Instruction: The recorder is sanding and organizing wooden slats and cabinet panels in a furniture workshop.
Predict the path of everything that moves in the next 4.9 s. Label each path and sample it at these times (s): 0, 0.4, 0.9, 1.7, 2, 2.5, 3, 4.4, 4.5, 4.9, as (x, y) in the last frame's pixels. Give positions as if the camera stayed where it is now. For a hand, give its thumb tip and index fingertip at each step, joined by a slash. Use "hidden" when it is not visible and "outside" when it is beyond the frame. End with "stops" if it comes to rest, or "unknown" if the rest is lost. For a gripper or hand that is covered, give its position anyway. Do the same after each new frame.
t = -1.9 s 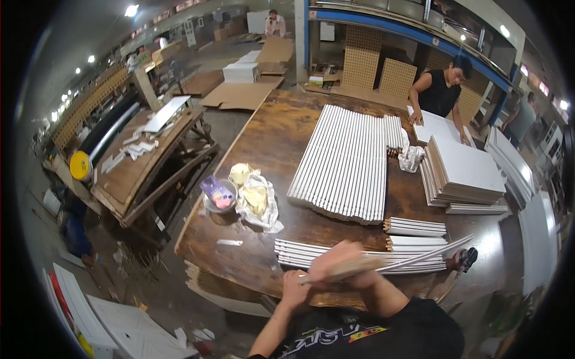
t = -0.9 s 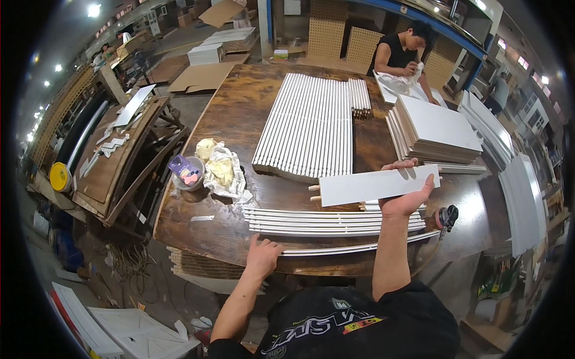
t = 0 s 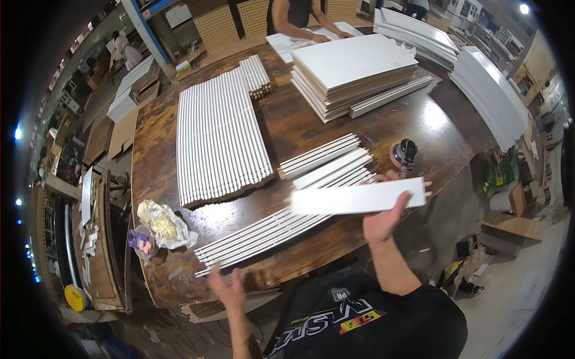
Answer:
short white slat with dowels: (359, 198) (263, 232) (323, 249) (343, 243) (342, 246) stops
pneumatic orbital sander: (403, 153) (403, 153) (400, 154) (405, 275) (387, 259) (384, 257) (388, 257) stops
left hand: (240, 270)/(223, 259) (253, 222)/(258, 216) (338, 250)/(339, 241) (361, 249)/(365, 242) (357, 252)/(359, 245) (357, 254)/(362, 247) stops
right hand: (410, 194)/(386, 174) (346, 214)/(340, 190) (398, 154)/(407, 141) (417, 273)/(418, 266) (398, 256)/(399, 251) (395, 250)/(395, 246) (398, 251)/(395, 247) stops

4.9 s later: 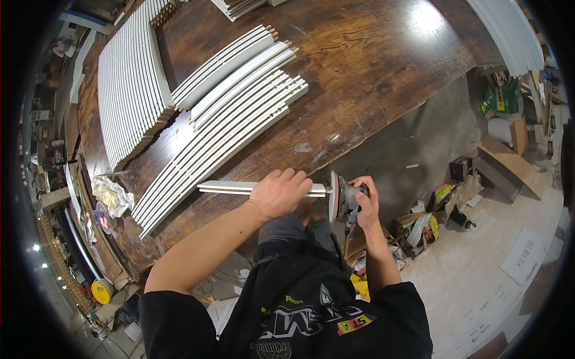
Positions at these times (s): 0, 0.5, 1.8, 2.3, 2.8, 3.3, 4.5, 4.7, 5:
pneumatic orbital sander: (345, 197) (345, 200) (346, 196) (346, 197) (346, 196) (347, 195) (343, 197) (337, 194) (331, 189)
right hand: (358, 194)/(355, 185) (360, 198)/(357, 188) (359, 193)/(356, 183) (360, 195)/(357, 184) (359, 194)/(357, 182) (360, 192)/(357, 182) (356, 195)/(355, 185) (351, 190)/(350, 182) (346, 185)/(346, 178)

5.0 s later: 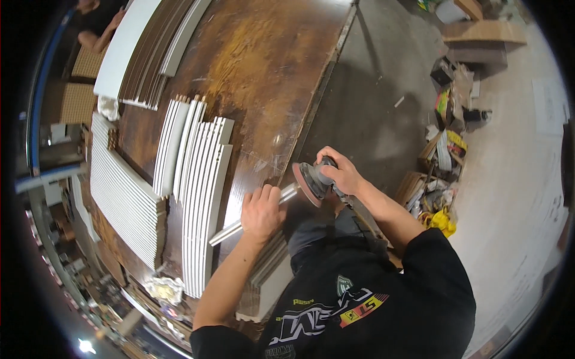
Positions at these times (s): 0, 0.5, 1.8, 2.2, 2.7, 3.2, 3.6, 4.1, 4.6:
short white slat with dowels: (253, 216) (252, 213) (239, 238) (242, 236) (235, 254) (229, 257) (206, 236) (210, 134) (151, 259)
pneumatic orbital sander: (314, 180) (329, 192) (337, 138) (273, 100) (275, 77) (246, 120) (246, 120) hidden hidden
left hand: (282, 204)/(277, 198) (276, 200)/(268, 195) (249, 227)/(242, 219) (247, 237)/(237, 235) (235, 251)/(234, 251) (229, 252)/(227, 250) (195, 260)/(185, 262) (220, 247)/(190, 239) (211, 292)/(201, 299)
right hand: (322, 169)/(320, 163) (336, 182)/(337, 176) (344, 125)/(343, 113) (260, 90)/(270, 63) (264, 66)/(270, 33) (223, 201)/(208, 180) (238, 232)/(233, 221) (204, 142)/(196, 107) (107, 250)/(102, 234)

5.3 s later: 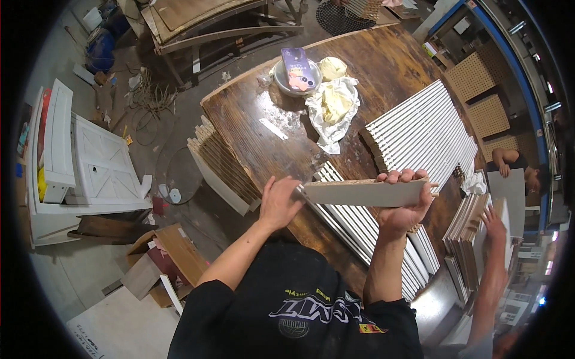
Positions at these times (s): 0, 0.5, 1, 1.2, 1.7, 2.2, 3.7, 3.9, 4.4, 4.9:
short white slat with dowels: (367, 193) (344, 190) (335, 187) (329, 185) (334, 195) (336, 192) (245, 228) (247, 235) (243, 223) (245, 197)
long white grooved rail: (350, 241) (348, 239) (350, 240) (346, 239) hidden hidden (344, 260) (340, 259) (345, 256) (352, 258)
left hand: (300, 201)/(299, 181) (300, 201)/(299, 182) (303, 201)/(300, 184) (302, 203)/(300, 183) (346, 208)/(337, 189) (340, 202)/(332, 177) (287, 203)/(294, 193) (279, 200)/(285, 194) (280, 193)/(290, 188) (284, 190)/(291, 181)
right hand: (429, 185)/(417, 173) (375, 187)/(368, 167) (361, 188)/(354, 171) (341, 191)/(341, 167) (353, 224)/(352, 193) (344, 194)/(352, 165) (349, 268)/(358, 262) (349, 271)/(353, 264) (354, 266)/(360, 260) (369, 254)/(385, 235)

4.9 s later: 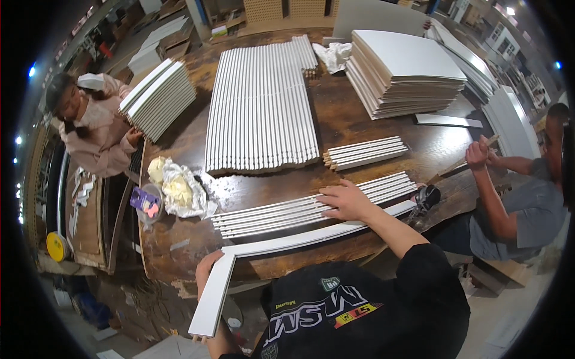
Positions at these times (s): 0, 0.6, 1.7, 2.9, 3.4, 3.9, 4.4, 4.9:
short white slat with dowels: (213, 294) (212, 294) (158, 255) hidden hidden (200, 230) stops
long white grooved rail: (323, 234) (327, 230) (296, 234) (321, 226) (292, 232) (294, 236) stops
long white grooved rail: (322, 216) (311, 208) stops
pneumatic orbital sander: (426, 197) (426, 197) (427, 193) hidden hidden (326, 285) (326, 285) hidden
large white cabinet panel: (409, 54) (409, 54) (409, 54) (389, 64) (298, 5) (287, 185) (286, 200) (277, 209)
left hand: (224, 265)/(221, 255) (232, 261)/(225, 250) (183, 247)/(172, 241) (184, 241)/(176, 241) (179, 245)/(174, 237) (219, 247)/(197, 235) stops
right hand: (326, 219)/(317, 194) (314, 208)/(303, 180) (431, 196)/(437, 175) (396, 92)/(389, 74) outside (263, 202)/(205, 198) (265, 225)/(217, 222) (264, 233)/(218, 232)

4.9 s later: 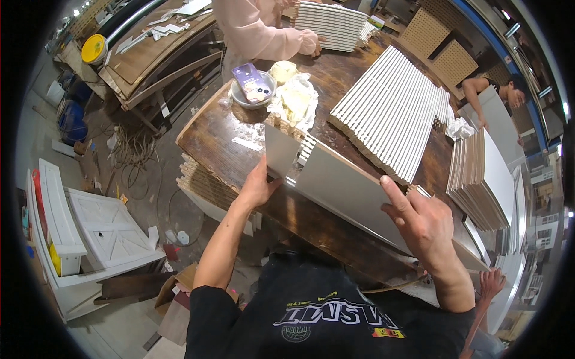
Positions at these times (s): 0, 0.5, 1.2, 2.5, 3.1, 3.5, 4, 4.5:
short white slat with dowels: (280, 153) (272, 152) (265, 155) (284, 154) (254, 163) (214, 138) (245, 113) (381, 178)
long white grooved rail: (355, 226) (369, 233) (370, 233) hidden hidden hidden hidden (411, 233)
large white cabinet panel: (355, 193) (403, 224) (391, 211) (369, 207) (361, 228) (373, 235) (363, 213) (450, 246)
left hand: (281, 180)/(275, 151) (279, 182)/(276, 162) (275, 179)/(272, 169) (300, 160)/(295, 144) (279, 155)/(283, 170) (272, 154)/(273, 157) (214, 57)/(226, 57) (380, 224)/(390, 208)
right hand: (395, 207)/(382, 178) (408, 229)/(401, 199) (440, 242)/(448, 234) (435, 240)/(446, 235) (460, 250)/(446, 234) (451, 244)/(435, 226) (435, 266)/(448, 265) (438, 268)/(449, 260)

